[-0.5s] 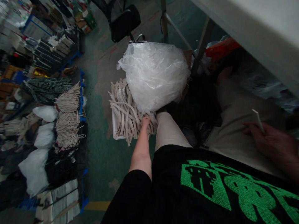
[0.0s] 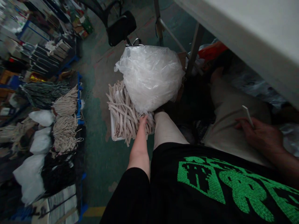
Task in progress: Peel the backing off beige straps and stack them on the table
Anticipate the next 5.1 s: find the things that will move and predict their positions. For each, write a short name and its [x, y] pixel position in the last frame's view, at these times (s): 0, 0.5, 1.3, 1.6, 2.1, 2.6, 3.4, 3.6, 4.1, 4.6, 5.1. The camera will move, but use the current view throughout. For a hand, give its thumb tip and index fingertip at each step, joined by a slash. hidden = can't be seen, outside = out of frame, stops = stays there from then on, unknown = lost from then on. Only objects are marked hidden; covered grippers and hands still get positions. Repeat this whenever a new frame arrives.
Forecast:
beige strap: [249, 117] [249, 116] [202, 120] [217, 107] [246, 93] [238, 96] [235, 115] [218, 129] [215, 129] [219, 127] [216, 117]
clear plastic sleeve: hidden hidden [183, 124] [208, 124] [223, 114] [220, 117] [200, 117] [198, 111] [201, 111] [201, 115] [207, 111]
right hand: [240, 122]/[238, 125] [240, 121]/[238, 124] [198, 131]/[194, 131] [204, 120]/[205, 122] [220, 106]/[226, 110] [216, 108]/[218, 111] [223, 122]/[218, 131] [215, 137]/[212, 147] [209, 135]/[207, 145] [226, 129]/[217, 118] [223, 118]/[217, 105]

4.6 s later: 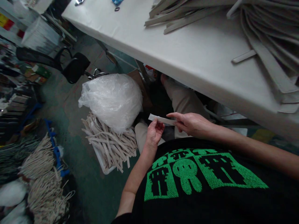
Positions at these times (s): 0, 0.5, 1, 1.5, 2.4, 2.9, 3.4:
beige strap: [170, 122] [164, 116] [164, 116] [161, 117] [172, 125] [176, 146] [171, 133]
clear plastic sleeve: [156, 118] [156, 114] [154, 114] [153, 116] [161, 123] [169, 141] [171, 134]
left hand: [156, 118]/[158, 120] [156, 115]/[157, 116] [152, 114]/[153, 115] [151, 115]/[151, 116] [152, 116]/[162, 117] [146, 111]/[150, 108] [162, 113]/[164, 111]
right hand: [172, 122]/[165, 116] [164, 117]/[159, 108] [162, 116]/[157, 107] [165, 117]/[160, 111] [166, 126]/[161, 128] [185, 106]/[178, 115] [153, 103]/[147, 106]

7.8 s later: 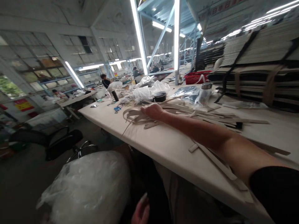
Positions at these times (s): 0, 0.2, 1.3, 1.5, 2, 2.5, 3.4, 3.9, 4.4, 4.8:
bunch of beige straps: [139, 115] [127, 157] outside outside outside outside outside [169, 219] [166, 217] [166, 219]
left hand: [148, 182]/[144, 177] [117, 173]/[133, 160] [146, 201]/[146, 196] [145, 201]/[146, 196] [147, 215]/[150, 207] [144, 221]/outside outside outside outside outside
right hand: [146, 111]/[144, 112] [133, 154]/[132, 156] outside outside outside outside outside [159, 221]/[161, 219] [157, 217]/[161, 221] [156, 218]/[161, 223]

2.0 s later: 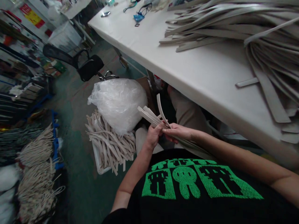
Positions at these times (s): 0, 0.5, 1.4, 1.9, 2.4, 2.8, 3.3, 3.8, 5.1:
bunch of beige straps: [169, 130] [171, 131] [169, 132] [178, 130] [175, 129] [175, 130] [174, 132] [165, 137] [159, 136]
left hand: [163, 123]/[165, 120] [158, 126]/[160, 136] [133, 124]/[144, 128] [127, 141]/[133, 142] [126, 131]/[127, 135] [127, 133]/[127, 136] [128, 137]/[128, 139] [138, 136]/[139, 138] [136, 136]/[136, 138]
right hand: [162, 132]/[168, 138] [164, 135]/[167, 136] [165, 138]/[168, 137] [169, 129]/[170, 129] [168, 127]/[170, 130] [167, 127]/[169, 131] [164, 128]/[170, 133] [163, 147]/[170, 148] [159, 143]/[163, 144]

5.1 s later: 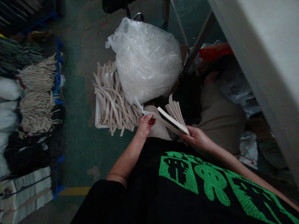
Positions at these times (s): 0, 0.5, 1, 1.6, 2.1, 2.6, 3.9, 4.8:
bunch of beige straps: [181, 126] [177, 122] [195, 127] [238, 132] [211, 133] [207, 128] [209, 127] [212, 132]
beige strap: [169, 126] [169, 125] [180, 130] [219, 126] [197, 129] [189, 130] [197, 134] [197, 135]
clear plastic sleeve: [143, 110] [147, 109] [158, 109] [214, 116] [184, 118] [181, 119] [191, 128] [189, 129]
left hand: [153, 113]/[150, 115] [159, 116]/[155, 118] [176, 123]/[172, 123] [229, 137]/[215, 135] [194, 126]/[189, 124] [185, 121]/[181, 124] [196, 122]/[188, 123] [195, 124]/[187, 124]
right hand: [179, 134]/[180, 135] [174, 132]/[177, 132] [190, 141]/[191, 144] [230, 144]/[223, 147] [205, 137]/[202, 143] [200, 138]/[201, 138] [203, 139]/[205, 145] [204, 140]/[208, 147]

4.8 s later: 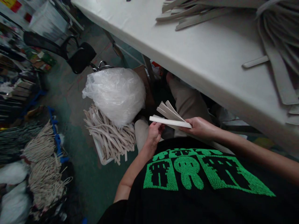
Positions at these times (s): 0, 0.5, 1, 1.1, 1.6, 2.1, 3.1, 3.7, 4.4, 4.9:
bunch of beige straps: [178, 119] [174, 117] [169, 114] [168, 113] [164, 111] [207, 123] [179, 100] [173, 92] [181, 97] [186, 100]
beige strap: [171, 126] [170, 125] [172, 126] [173, 126] [175, 134] [175, 129] [161, 118] [158, 127] [80, 153] [102, 127]
clear plastic sleeve: [164, 125] [165, 125] [167, 124] [168, 124] [173, 131] [175, 129] [161, 118] [158, 127] [80, 153] [102, 127]
left hand: [165, 119]/[161, 122] [166, 120]/[163, 122] [168, 119]/[165, 122] [167, 119]/[165, 122] [166, 123]/[172, 129] [142, 111]/[143, 109] [160, 106]/[164, 112] [160, 133]/[159, 142] [75, 152]/[72, 144] [108, 124]/[106, 124]
right hand: [175, 128]/[183, 131] [171, 125]/[178, 128] [170, 124]/[175, 126] [168, 121]/[173, 124] [166, 126]/[166, 124] [207, 133]/[210, 144] [171, 107]/[170, 109] [168, 101]/[173, 102] unknown

